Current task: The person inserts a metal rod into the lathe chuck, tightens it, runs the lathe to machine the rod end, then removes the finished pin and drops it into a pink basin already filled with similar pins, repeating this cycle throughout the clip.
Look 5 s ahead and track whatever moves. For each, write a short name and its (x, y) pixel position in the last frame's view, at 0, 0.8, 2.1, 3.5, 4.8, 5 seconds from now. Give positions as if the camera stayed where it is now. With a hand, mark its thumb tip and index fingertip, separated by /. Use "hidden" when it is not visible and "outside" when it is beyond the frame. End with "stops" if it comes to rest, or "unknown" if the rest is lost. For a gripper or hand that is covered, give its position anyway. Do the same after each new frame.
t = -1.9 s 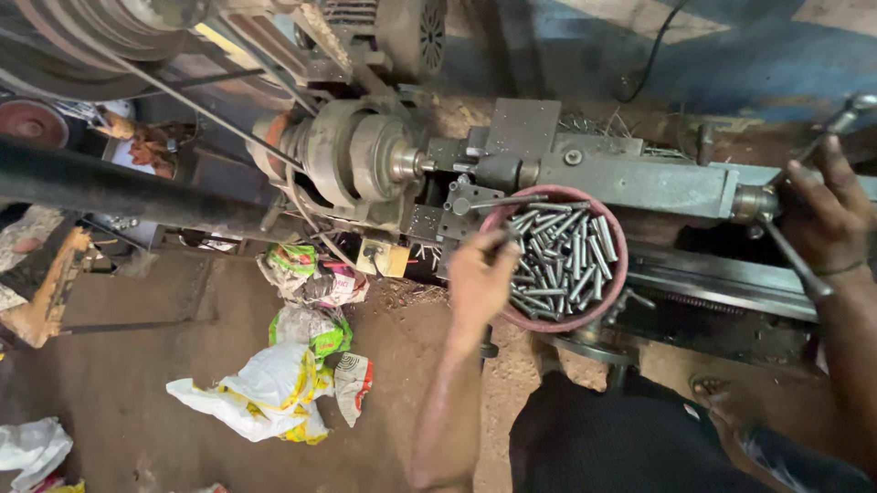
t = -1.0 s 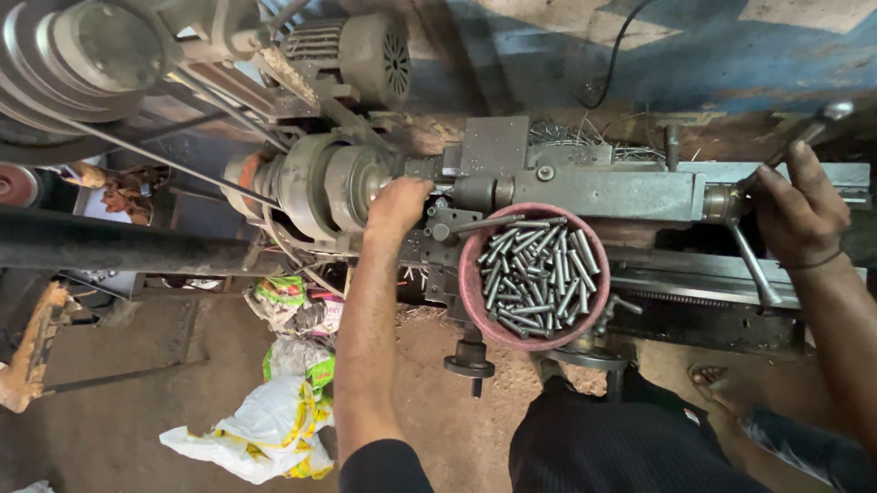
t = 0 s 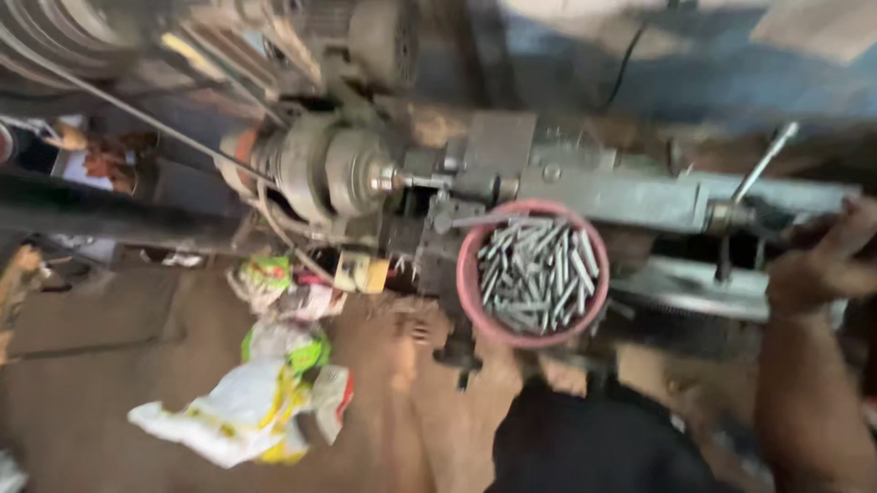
short metal rod: hidden hidden hidden (416, 161) (427, 180) (427, 180)
left hand: (413, 314)/(414, 323) (433, 369)/(441, 351) (398, 341)/(416, 339) (416, 173)/(413, 159) (396, 262)/(387, 252) (427, 335)/(423, 331)
right hand: (859, 213)/(834, 205) (830, 211)/(805, 222) (700, 247)/(719, 240) (752, 188)/(754, 158) (829, 204)/(815, 189) (808, 132)/(821, 116)

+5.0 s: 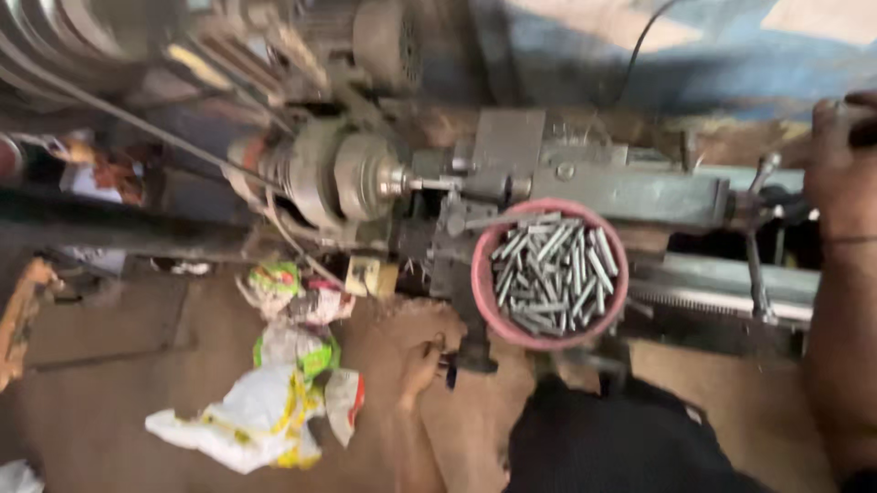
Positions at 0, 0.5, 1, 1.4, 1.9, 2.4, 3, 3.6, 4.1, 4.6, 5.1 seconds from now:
short metal rod: hidden hidden hidden hidden hidden hidden (449, 205) (453, 181) (451, 181) (436, 180) (436, 180)
left hand: (439, 338)/(435, 334) (477, 374)/(469, 356) (487, 369)/(457, 358) (452, 346)/(453, 347) (427, 349)/(453, 338) (532, 274)/(513, 254) (461, 218)/(459, 207) (439, 181)/(438, 185) (436, 183)/(439, 184) (398, 300)/(396, 295) (485, 373)/(482, 374)
right hand: (832, 121)/(845, 104) (827, 122)/(816, 129) (829, 109)/(811, 115) (826, 151)/(817, 148) (725, 252)/(744, 271) (812, 144)/(839, 115) (772, 181)/(776, 166) (763, 209)/(752, 179) (869, 280)/(847, 276) (842, 119)/outside (827, 128)/(829, 124)

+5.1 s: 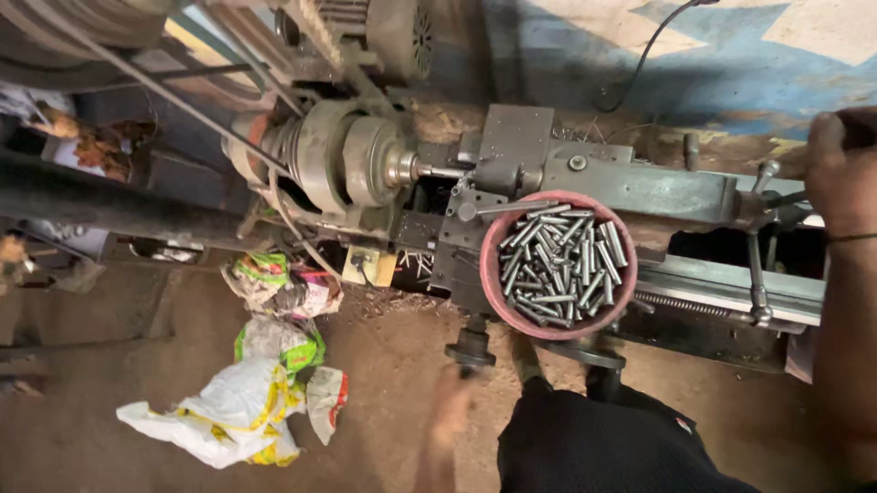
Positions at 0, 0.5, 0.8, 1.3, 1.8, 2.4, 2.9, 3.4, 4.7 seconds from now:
short metal rod: hidden hidden hidden hidden hidden hidden (435, 156) (456, 173) (442, 172)
left hand: (481, 368)/(477, 370) (455, 354)/(459, 347) (491, 363)/(445, 344) (422, 349)/(451, 349) (421, 333)/(416, 339) (533, 244)/(529, 232) (446, 165)/(442, 150) (444, 172)/(447, 172) (462, 357)/(466, 367)
right hand: (825, 138)/(826, 135) (827, 128)/(819, 136) (831, 138)/(820, 136) (860, 179)/(863, 165) (732, 217)/(736, 225) (755, 205)/(764, 190) (752, 216)/(750, 192) (743, 225)/(748, 208) (826, 155)/(819, 153)

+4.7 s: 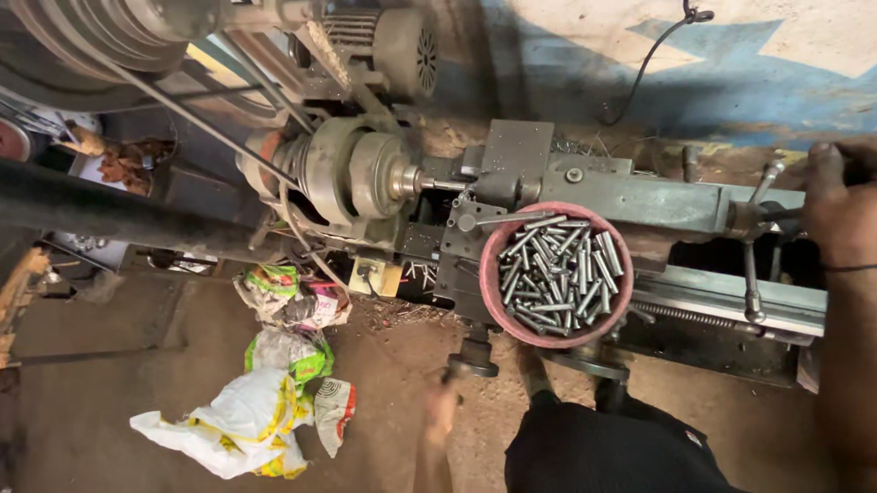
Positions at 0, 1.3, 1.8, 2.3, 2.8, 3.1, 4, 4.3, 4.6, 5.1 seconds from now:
short metal rod: hidden hidden hidden hidden (478, 275) (398, 253) (461, 183) (461, 184) (460, 186) (447, 185)
left hand: (466, 367)/(470, 377) (435, 361)/(464, 360) (438, 353)/(453, 357) (515, 313)/(501, 303) (464, 288)/(461, 281) (415, 257)/(413, 237) (443, 185)/(446, 186) (447, 184)/(446, 187) (445, 185)/(443, 187) (407, 284)/(401, 278)
right hand: (824, 165)/(817, 164) (822, 180)/(825, 168) (720, 243)/(731, 260) (781, 182)/(788, 167) (752, 202)/(751, 187) (758, 224)/(745, 197) (740, 227)/(744, 208) (740, 235)/(745, 217) (853, 274)/(835, 266) (855, 177)/(852, 168)

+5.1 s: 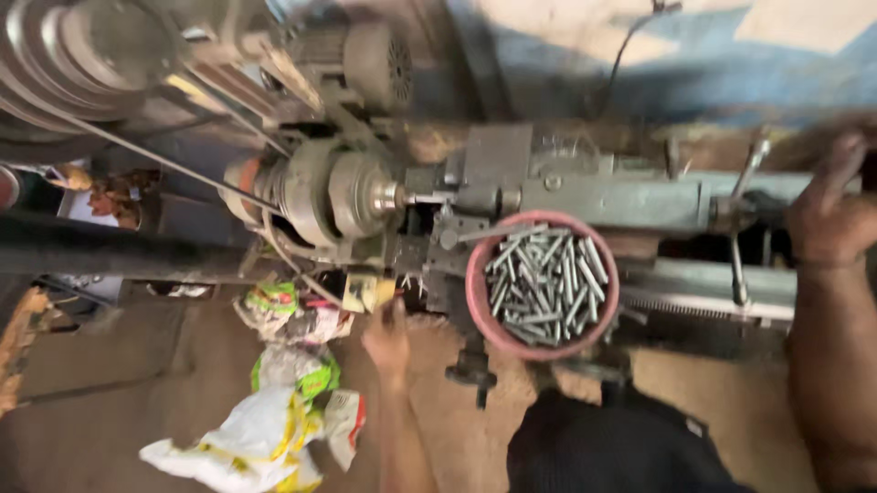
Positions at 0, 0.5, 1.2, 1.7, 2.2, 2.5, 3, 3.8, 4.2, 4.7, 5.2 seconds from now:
left hand: (398, 302)/(392, 295) (452, 371)/(468, 384) (463, 381)/(460, 374) (452, 369)/(461, 373) (443, 363)/(465, 366) (425, 346)/(417, 349) (557, 298)/(539, 290) (432, 195)/(437, 183) (427, 201)/(433, 201) (421, 201)/(431, 190) (443, 359)/(460, 361)
right hand: (837, 163)/(833, 153) (821, 158)/(829, 138) (816, 150)/(806, 153) (837, 173)/(823, 166) (710, 244)/(724, 266) (791, 131)/(834, 99) (755, 190)/(773, 164) (734, 221)/(738, 192) (726, 216)/(734, 200) (847, 285)/(832, 283) (815, 134)/(831, 117)

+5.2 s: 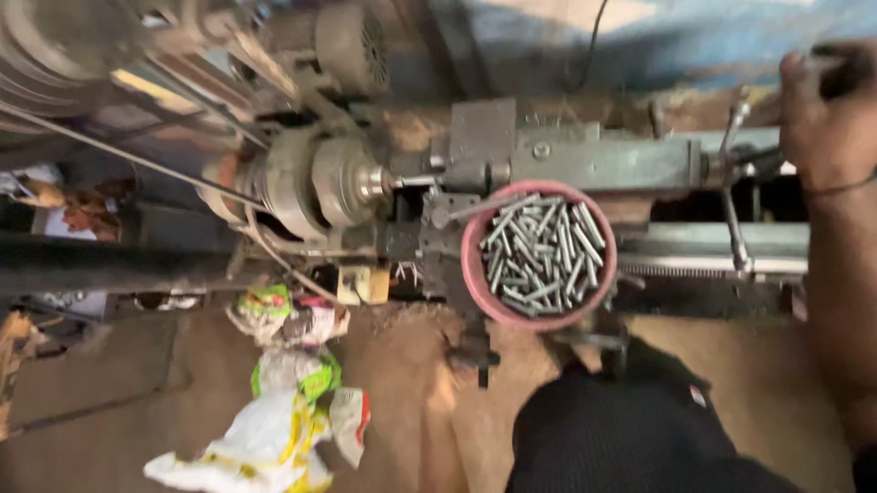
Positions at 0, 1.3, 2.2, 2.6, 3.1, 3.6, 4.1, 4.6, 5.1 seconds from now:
short metal rod: hidden hidden hidden hidden (511, 235) (450, 208) (432, 176) stops
left hand: (444, 342)/(462, 343) (466, 348)/(447, 347) (462, 302)/(449, 296) (499, 241)/(494, 230) (514, 243)/(510, 225) (460, 218)/(459, 202) (417, 179)/(423, 175) (415, 183)/(420, 184) (416, 186)/(424, 165)
right hand: (800, 78)/(814, 60) (802, 80)/(782, 97) (789, 75)/(798, 62) (737, 154)/(734, 127) (732, 168)/(721, 147) (725, 174)/(719, 150) (716, 181)/(717, 168) (714, 179)/(718, 162) (825, 236)/(813, 241)

